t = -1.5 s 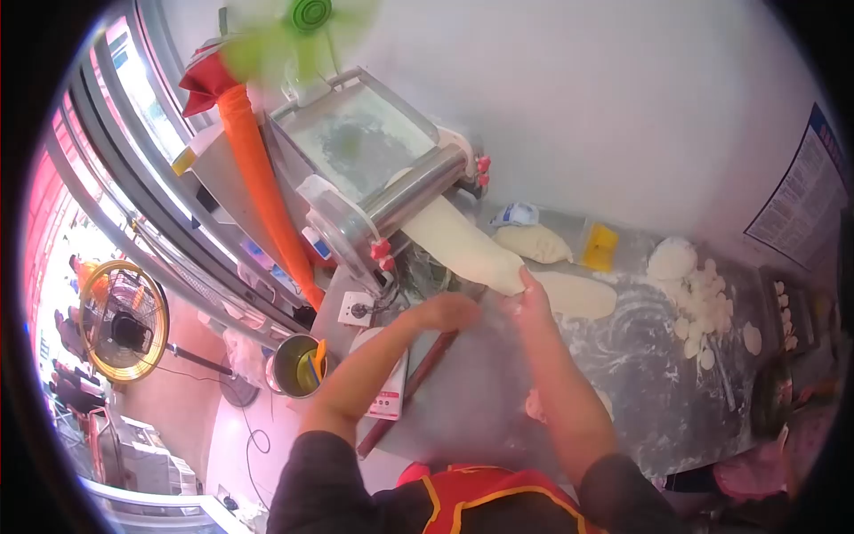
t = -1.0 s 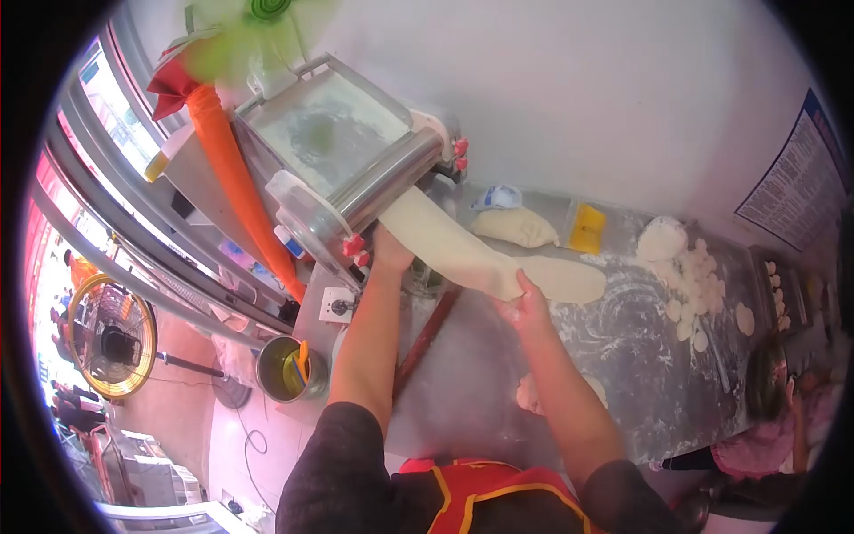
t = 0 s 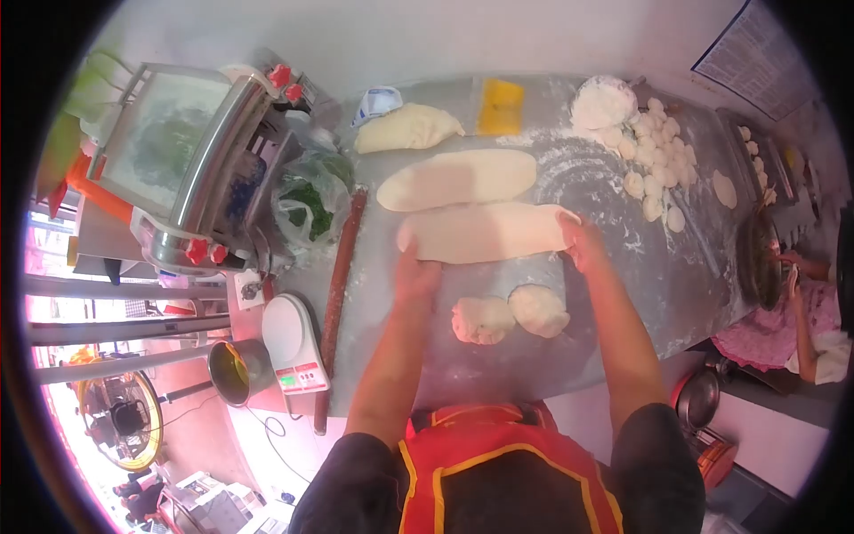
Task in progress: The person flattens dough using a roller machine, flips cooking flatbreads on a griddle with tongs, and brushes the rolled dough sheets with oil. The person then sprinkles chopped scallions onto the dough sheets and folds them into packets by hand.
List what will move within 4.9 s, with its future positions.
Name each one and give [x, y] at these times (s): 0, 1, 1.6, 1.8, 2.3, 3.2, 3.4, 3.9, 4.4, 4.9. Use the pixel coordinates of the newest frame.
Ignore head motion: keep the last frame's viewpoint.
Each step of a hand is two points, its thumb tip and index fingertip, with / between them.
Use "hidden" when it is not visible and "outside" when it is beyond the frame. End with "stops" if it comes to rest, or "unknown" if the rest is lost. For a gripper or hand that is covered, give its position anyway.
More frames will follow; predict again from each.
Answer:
dough piece: [482, 319] [474, 303] [179, 135] [204, 138] [204, 142] [221, 135] [220, 136] [263, 177] [276, 172] [286, 176]
dough piece: [539, 310] [539, 310] [539, 310] [526, 307] [430, 334] [367, 329] stops
left hand: [423, 238]/[425, 228] [450, 318]/[435, 295] [158, 150]/[155, 135] [177, 158]/[182, 137] [176, 160]/[176, 142] [172, 166]/[178, 150] [169, 163]/[172, 148] [175, 166]/[177, 151] stops
right hand: [560, 215]/[557, 214] [472, 327]/[477, 300] [427, 238]/[451, 191] [522, 309]/[543, 280] [427, 338]/[432, 318] [248, 151]/[235, 160] [250, 151]/[237, 159] [258, 163]/[253, 164] [290, 170]/[285, 166] [313, 178]/[308, 175]

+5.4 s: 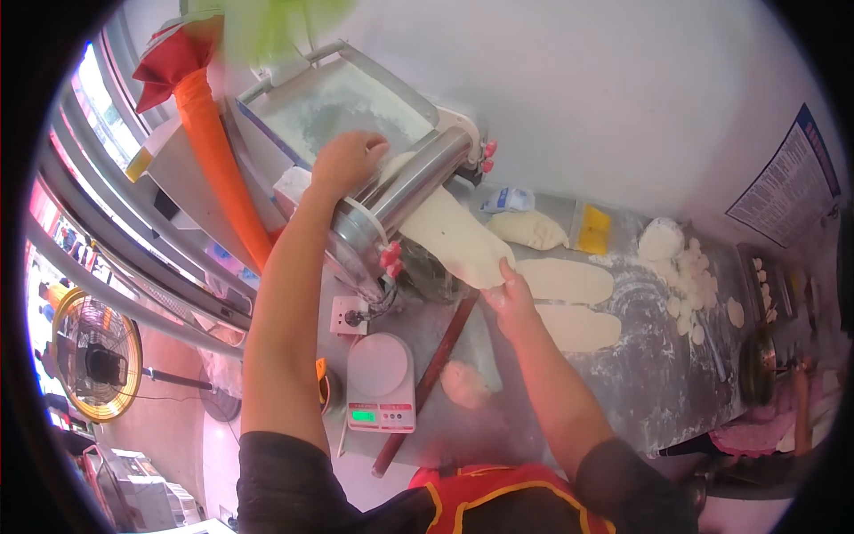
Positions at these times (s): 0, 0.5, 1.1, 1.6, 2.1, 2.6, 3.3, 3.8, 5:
dough piece: [454, 236] [472, 240] [483, 257] [521, 316] [600, 371] [588, 375] stops
dough piece: [466, 384] [466, 384] [466, 384] [466, 384] [466, 384] [467, 385] [473, 279] [359, 137] [392, 159]
left hand: [382, 147]/[380, 143] [478, 273]/[486, 270] [448, 232]/[442, 206] [448, 268]/[471, 258] [546, 375]/[544, 366] [475, 380]/[461, 370] [471, 293]/[463, 272] [357, 148]/[358, 128] [385, 163]/[383, 142]
right hand: [501, 259]/[488, 250] [530, 260]/[510, 256] [546, 279]/[526, 273] [567, 333]/[551, 326] [638, 369]/[636, 368] [603, 368]/[606, 360] [496, 307]/[501, 274] [510, 312]/[500, 288] [422, 232]/[414, 230]

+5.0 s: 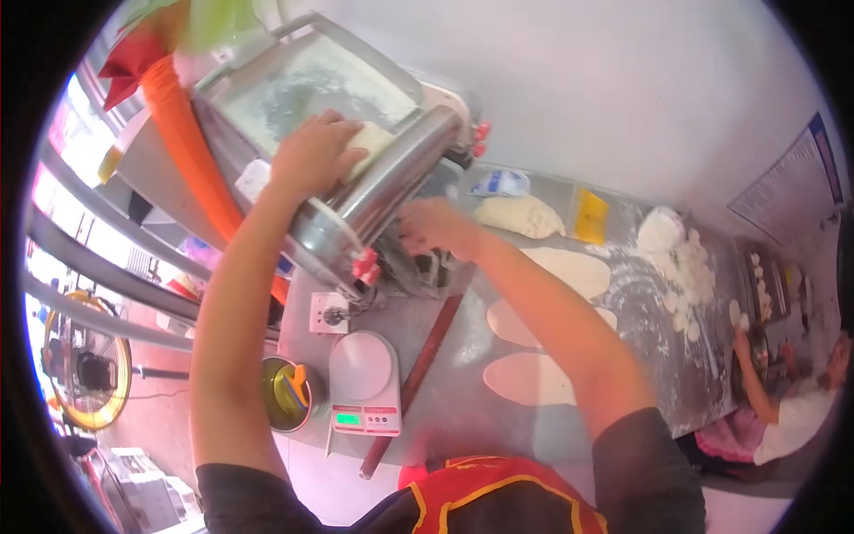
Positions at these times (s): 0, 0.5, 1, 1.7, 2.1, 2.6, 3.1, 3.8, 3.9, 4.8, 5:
dough piece: [367, 144] [369, 149] [402, 211] [416, 221] [424, 225] [432, 234] [444, 244] [458, 255] [462, 258] [636, 298] [633, 322]
left hand: [357, 151]/[356, 126] [357, 147]/[352, 129] [359, 149]/[347, 138] [359, 154]/[345, 148] [358, 157]/[346, 148] [357, 147]/[347, 146] [379, 127]/[367, 107] [428, 234]/[419, 207] [427, 233]/[417, 204] [629, 244]/[629, 244] [628, 269]/[624, 268]
right hand: [403, 229]/[394, 226] [415, 190]/[393, 181] [419, 196]/[398, 192] [444, 228]/[434, 221] [461, 240]/[448, 231] [479, 254]/[464, 249] [506, 272]/[492, 262] [536, 279]/[518, 273] [536, 279]/[517, 274] [652, 346]/[644, 335] [652, 370]/[645, 359]

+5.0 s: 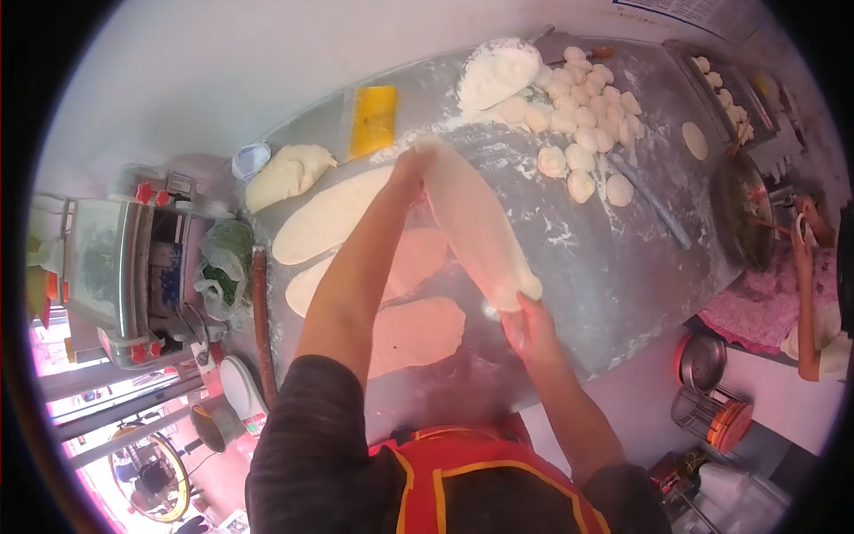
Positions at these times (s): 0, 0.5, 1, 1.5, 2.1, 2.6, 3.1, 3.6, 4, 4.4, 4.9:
dough piece: [476, 224] [487, 254] [487, 254] [487, 254] hidden hidden hidden hidden hidden hidden hidden
left hand: [435, 155]/[440, 153] [464, 241]/[459, 212] [258, 384]/[248, 373] [209, 354]/[211, 352] outside/[375, 530] outside outside outside outside outside outside
right hand: [522, 291]/[515, 271] [527, 314]/[543, 279] [476, 307]/[474, 274] [392, 405]/[397, 375] [278, 516]/[271, 512] [293, 473]/[295, 465] [232, 516]/[232, 512] [214, 482]/[215, 479] [182, 479]/[183, 478] [188, 532]/[189, 531] outside

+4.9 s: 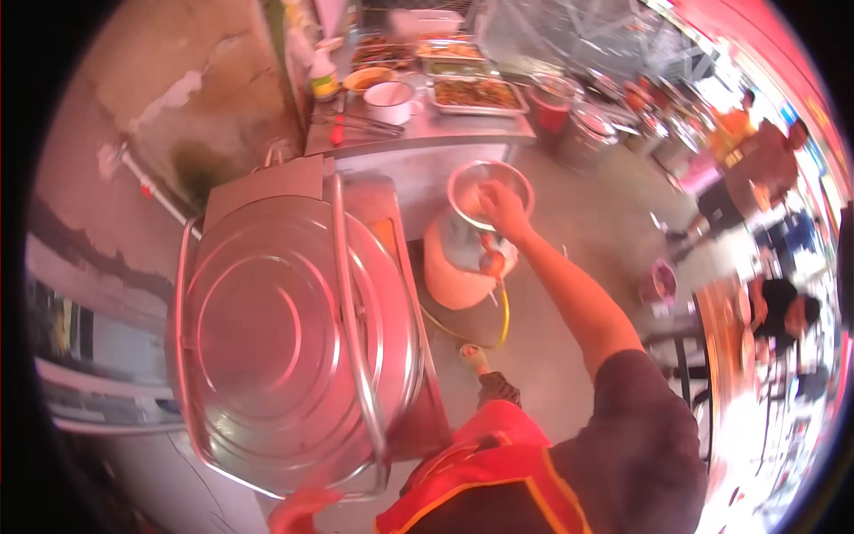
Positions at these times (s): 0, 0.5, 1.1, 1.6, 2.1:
left hand: [338, 522]/[354, 471] outside [322, 497]/[302, 488] [319, 493]/[316, 490] [336, 500]/[324, 493]
right hand: [479, 203]/[480, 190] [370, 141]/[368, 137] [352, 213]/[344, 195] outside [562, 518]/[574, 515]

